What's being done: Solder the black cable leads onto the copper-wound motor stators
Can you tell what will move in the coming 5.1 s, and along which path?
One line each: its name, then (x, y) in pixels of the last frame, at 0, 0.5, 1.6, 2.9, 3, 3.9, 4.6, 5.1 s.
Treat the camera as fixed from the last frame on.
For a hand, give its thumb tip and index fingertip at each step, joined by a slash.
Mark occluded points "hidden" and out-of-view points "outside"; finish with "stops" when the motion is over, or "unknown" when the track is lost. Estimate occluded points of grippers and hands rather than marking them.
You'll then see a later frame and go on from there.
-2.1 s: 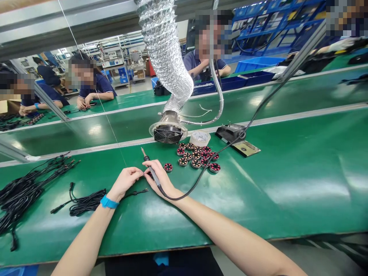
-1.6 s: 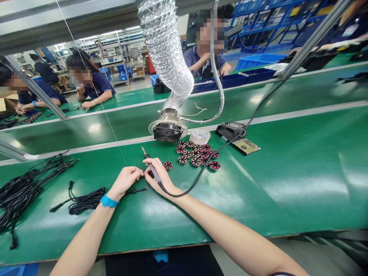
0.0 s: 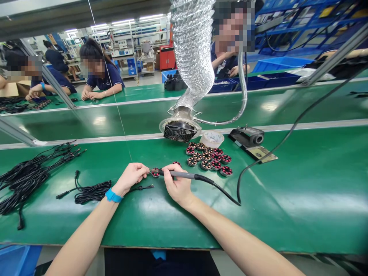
soldering iron: (177, 174) (177, 174) (180, 172) (165, 169) (166, 169) (162, 169) stops
red copper-wound motor stator: (155, 173) (155, 173) (155, 173) (158, 166) (159, 165) (156, 170) stops
thin solder wire: (114, 95) (115, 96) (115, 95) (117, 85) (115, 85) (109, 84) stops
right hand: (166, 168)/(162, 172) (164, 169)/(162, 173) (167, 165)/(163, 169) (160, 169)/(156, 159) (160, 169)/(156, 159) (158, 173)/(153, 160) stops

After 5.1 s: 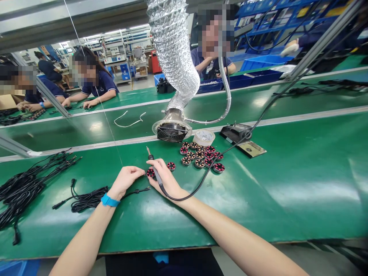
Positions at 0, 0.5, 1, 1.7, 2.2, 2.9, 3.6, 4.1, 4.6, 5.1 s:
soldering iron: (156, 172) (156, 171) (155, 172) (155, 172) (156, 172) (155, 169) (169, 169) (168, 170) (165, 172) (165, 172)
red copper-wound motor stator: (151, 173) (151, 173) (150, 174) (150, 175) (151, 173) (150, 169) (149, 171) (145, 160) stops
red copper-wound motor stator: (171, 166) (171, 166) (171, 166) (171, 166) (171, 166) (171, 166) (166, 170) (162, 172) (158, 174) (158, 174)
thin solder wire: (99, 95) (99, 95) (99, 97) (104, 97) (103, 98) (104, 95) (106, 93) (113, 97) (105, 97) (110, 99)
left hand: (146, 171)/(145, 175) (145, 170)/(143, 176) (143, 169)/(142, 175) (146, 171)/(145, 175) (147, 175)/(144, 178) (141, 165)/(140, 169) (135, 163)/(141, 162) (145, 165)/(147, 162) (155, 178)/(152, 178) (148, 175)/(146, 179)
right hand: (152, 176)/(146, 163) (152, 176)/(146, 163) (151, 177)/(144, 165) (152, 179)/(145, 165) (152, 176)/(146, 163) (153, 173)/(146, 162) (175, 174)/(157, 162) (162, 176)/(157, 161) (158, 179)/(153, 164) (159, 179)/(154, 165)

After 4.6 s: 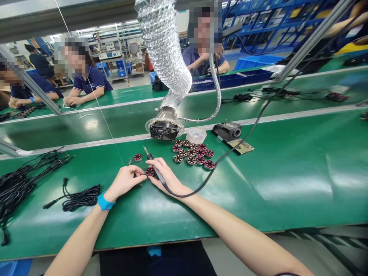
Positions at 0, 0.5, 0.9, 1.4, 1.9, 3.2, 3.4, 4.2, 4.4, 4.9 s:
soldering iron: (156, 169) (157, 170) (157, 169) (152, 167) (152, 168) (154, 166) (154, 166) (168, 165) (166, 167) (164, 167)
left hand: (147, 175)/(145, 176) (140, 173)/(138, 177) (139, 184)/(135, 187) (140, 178)/(142, 176) (140, 175)/(138, 181) (143, 174)/(140, 179) (143, 175)/(140, 179) (139, 172)/(138, 176) stops
right hand: (150, 177)/(145, 162) (151, 177)/(146, 163) (150, 176)/(146, 163) (143, 174)/(139, 161) (140, 175)/(139, 161) (143, 172)/(143, 162) (144, 171)/(143, 163) (157, 161)/(154, 166) (155, 164)/(152, 169) (154, 165)/(150, 169)

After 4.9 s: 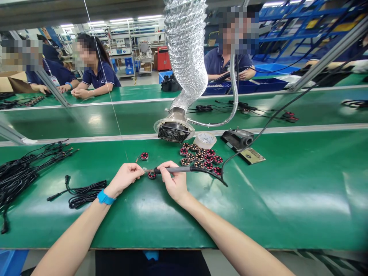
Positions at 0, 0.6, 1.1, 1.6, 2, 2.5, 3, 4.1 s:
soldering iron: (173, 169) (175, 168) (166, 169) (155, 169) (156, 170) (154, 172) (158, 170) (154, 171)
right hand: (162, 167)/(158, 171) (165, 164)/(161, 168) (157, 164)/(152, 163) (151, 172)/(144, 162) (150, 173)/(146, 163) (150, 174)/(143, 165) (157, 179)/(147, 163) (149, 174)/(143, 164)

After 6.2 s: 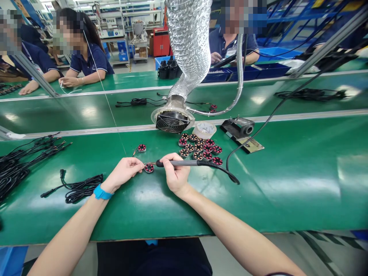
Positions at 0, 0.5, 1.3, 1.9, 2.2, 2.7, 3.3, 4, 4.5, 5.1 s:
soldering iron: (177, 163) (176, 163) (177, 163) (174, 163) (157, 163) (152, 166) (154, 165) (152, 167) (156, 165) (157, 167)
right hand: (165, 158)/(161, 163) (163, 160)/(159, 165) (166, 158)/(161, 163) (162, 157)/(158, 158) (151, 161)/(144, 153) (149, 166)/(139, 157) (149, 167)/(142, 157) (147, 170)/(141, 160) (152, 168)/(145, 157) (149, 172)/(147, 156)

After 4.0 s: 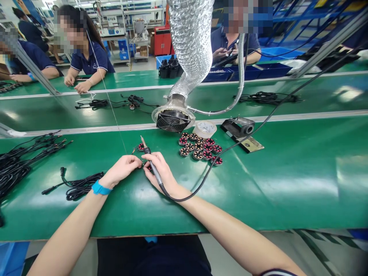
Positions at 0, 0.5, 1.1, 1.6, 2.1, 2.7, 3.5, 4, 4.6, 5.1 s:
soldering iron: (152, 165) (157, 163) (157, 165) (178, 171) (175, 174) (178, 171) (156, 163) stops
thin solder wire: (107, 92) (107, 91) (107, 93) (108, 94) (108, 94) (107, 94) (104, 85) (96, 64) (98, 70) (101, 70)
right hand: (147, 168)/(141, 158) (152, 166)/(146, 155) (149, 170)/(147, 155) (164, 161)/(158, 165) (163, 164)/(156, 172) (166, 161)/(158, 168) (150, 170)/(147, 152) (150, 169)/(145, 153) (152, 168)/(146, 154) (148, 168)/(142, 156)

